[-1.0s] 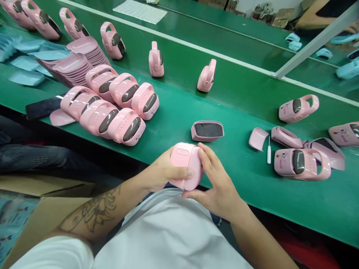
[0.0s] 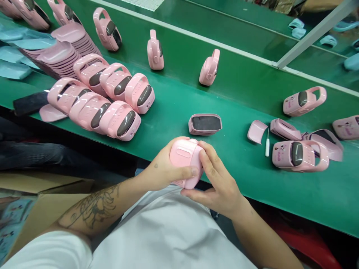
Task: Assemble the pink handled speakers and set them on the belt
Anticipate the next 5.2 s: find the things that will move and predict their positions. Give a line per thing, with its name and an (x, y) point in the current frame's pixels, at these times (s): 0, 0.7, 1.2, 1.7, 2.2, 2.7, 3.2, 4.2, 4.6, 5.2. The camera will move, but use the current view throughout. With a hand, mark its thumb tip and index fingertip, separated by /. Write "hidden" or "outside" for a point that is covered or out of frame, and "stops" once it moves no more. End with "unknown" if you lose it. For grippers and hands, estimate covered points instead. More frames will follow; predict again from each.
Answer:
pink handled speaker: (186, 162) (189, 164) (184, 158) (191, 150) (196, 155) (199, 158) (196, 147) (193, 150) (196, 151) (197, 154)
left hand: (200, 170)/(191, 142) (203, 176)/(192, 142) (197, 153)/(195, 143) (190, 174)/(186, 128) (193, 167)/(188, 137) (191, 171)/(192, 140) (164, 121)/(184, 135) (164, 116)/(177, 129) (177, 129)/(188, 134) (173, 136)/(181, 138)
right hand: (182, 193)/(202, 150) (182, 195)/(200, 160) (181, 185)/(201, 136) (214, 154)/(186, 143) (212, 164)/(204, 143) (211, 172)/(205, 147) (192, 161)/(204, 139) (197, 161)/(201, 131) (202, 162)/(209, 131) (197, 171)/(207, 136)

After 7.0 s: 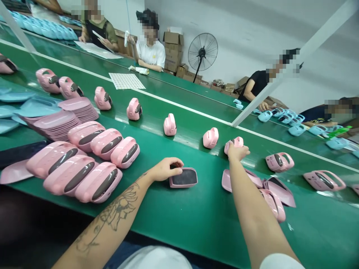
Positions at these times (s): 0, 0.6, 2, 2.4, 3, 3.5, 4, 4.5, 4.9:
pink handled speaker: (234, 146) (254, 161) stops
pink handled speaker: (210, 138) (207, 142) (168, 137) (163, 139) (168, 138) (164, 133) (163, 134) stops
pink handled speaker: (169, 125) (169, 125) (152, 136) (148, 135) stops
pink handled speaker: (134, 109) (134, 109) (134, 109) (134, 109) (134, 109) (150, 102) (159, 143) (161, 164) (162, 166)
pink speaker cover with black lining: (184, 177) (184, 177) (184, 177) (184, 177) (184, 177) (184, 177) (184, 177) (183, 179) (202, 170)
left hand: (182, 170)/(184, 167) (184, 171)/(183, 151) (151, 146)/(141, 133) (155, 143)/(144, 128) (165, 149)/(165, 137) (167, 149)/(159, 135) (160, 152)/(164, 139) (160, 170)/(163, 156) (153, 168)/(165, 160)
right hand: (237, 141)/(242, 143) (206, 133)/(210, 140) (165, 132)/(172, 140) (162, 135)/(164, 135) unknown

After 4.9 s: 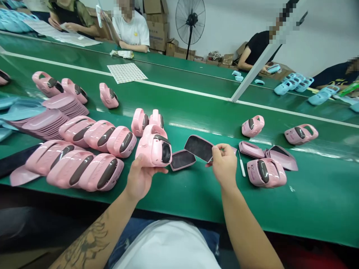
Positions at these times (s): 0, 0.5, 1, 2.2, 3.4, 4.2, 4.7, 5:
pink handled speaker: (154, 148) (167, 172) (169, 186) (174, 195) (176, 190) (173, 194) (172, 197) (169, 184)
pink speaker cover with black lining: (200, 148) (187, 164) (177, 186) (182, 200) (184, 192) (181, 200) (179, 203) hidden
left hand: (144, 151)/(158, 143) (166, 173)/(177, 182) (174, 190)/(180, 175) (183, 201)/(180, 173) (185, 192)/(183, 174) (187, 204)/(181, 173) (183, 207)/(176, 174) (170, 210)/(169, 164)
right hand: (213, 146)/(213, 150) (193, 183)/(198, 181) (175, 214)/(181, 181) (178, 217)/(183, 184) (176, 219)/(184, 177) (171, 232)/(184, 188) (171, 236)/(179, 196) (196, 194)/(180, 176)

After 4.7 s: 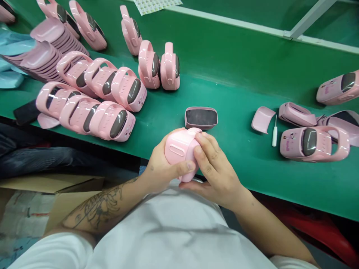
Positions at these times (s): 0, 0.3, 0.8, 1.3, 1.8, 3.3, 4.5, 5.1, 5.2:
pink handled speaker: (183, 153) (180, 140) (198, 146) (201, 147) (195, 156) (201, 158) (198, 157) (197, 145) (195, 152)
left hand: (197, 165)/(190, 130) (182, 165)/(182, 116) (196, 155)/(190, 124) (203, 162)/(192, 125) (201, 177)/(199, 144) (195, 173)/(198, 141) (194, 177)/(198, 137) (188, 164)/(178, 120) (190, 172)/(189, 127)
right hand: (180, 187)/(195, 152) (215, 153)/(194, 133) (217, 156)/(208, 130) (213, 161)/(205, 133) (198, 172)/(207, 149) (200, 170)/(214, 155) (199, 170)/(206, 144) (193, 165)/(204, 134) (193, 169)/(201, 137)

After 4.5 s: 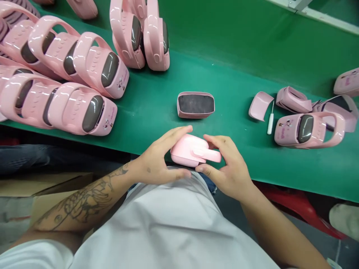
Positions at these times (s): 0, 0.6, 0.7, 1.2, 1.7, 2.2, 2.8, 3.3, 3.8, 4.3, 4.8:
pink handled speaker: (192, 151) (192, 138) (190, 148) (190, 145) (191, 144) (195, 144) (192, 145) (196, 141) (201, 135) (219, 143) (210, 148)
left hand: (189, 173)/(192, 128) (182, 160)/(168, 108) (184, 168)/(182, 116) (189, 164)/(189, 124) (196, 162)/(196, 130) (191, 161)/(199, 131) (195, 162)/(198, 131) (199, 153)/(210, 110) (205, 147)/(210, 114) (211, 157)/(214, 111) (173, 118)/(198, 120)
right hand: (195, 165)/(202, 137) (188, 162)/(199, 125) (188, 166)/(196, 128) (193, 165)/(199, 125) (193, 160)/(198, 128) (195, 158)/(195, 125) (193, 156)/(191, 128) (189, 141)/(190, 129) (194, 135)/(195, 133) (263, 120)/(220, 123) (242, 150)/(222, 125)

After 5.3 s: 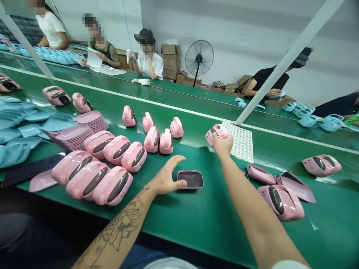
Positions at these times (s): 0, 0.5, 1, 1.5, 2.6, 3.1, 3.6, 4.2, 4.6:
pink handled speaker: (216, 134) (225, 141) stops
pink handled speaker: (177, 128) (177, 128) (177, 128) (191, 131) (179, 235) (168, 240) (167, 238) (174, 227) (173, 233)
pink speaker cover with black lining: (190, 179) (193, 176) (213, 164) (223, 156) (216, 221) (216, 227) (216, 233) (187, 227) (184, 235)
left hand: (188, 181)/(187, 158) (189, 183)/(194, 167) (208, 173)/(211, 153) (192, 130)/(191, 121) (158, 205)/(165, 200) (154, 212)/(169, 209) (157, 206)/(182, 211) (163, 200)/(182, 206) (167, 206)/(183, 212)
right hand: (217, 132)/(222, 133) (206, 153)/(207, 153) (225, 153)/(206, 156) (235, 153)/(219, 148) (237, 221)/(208, 200) unknown

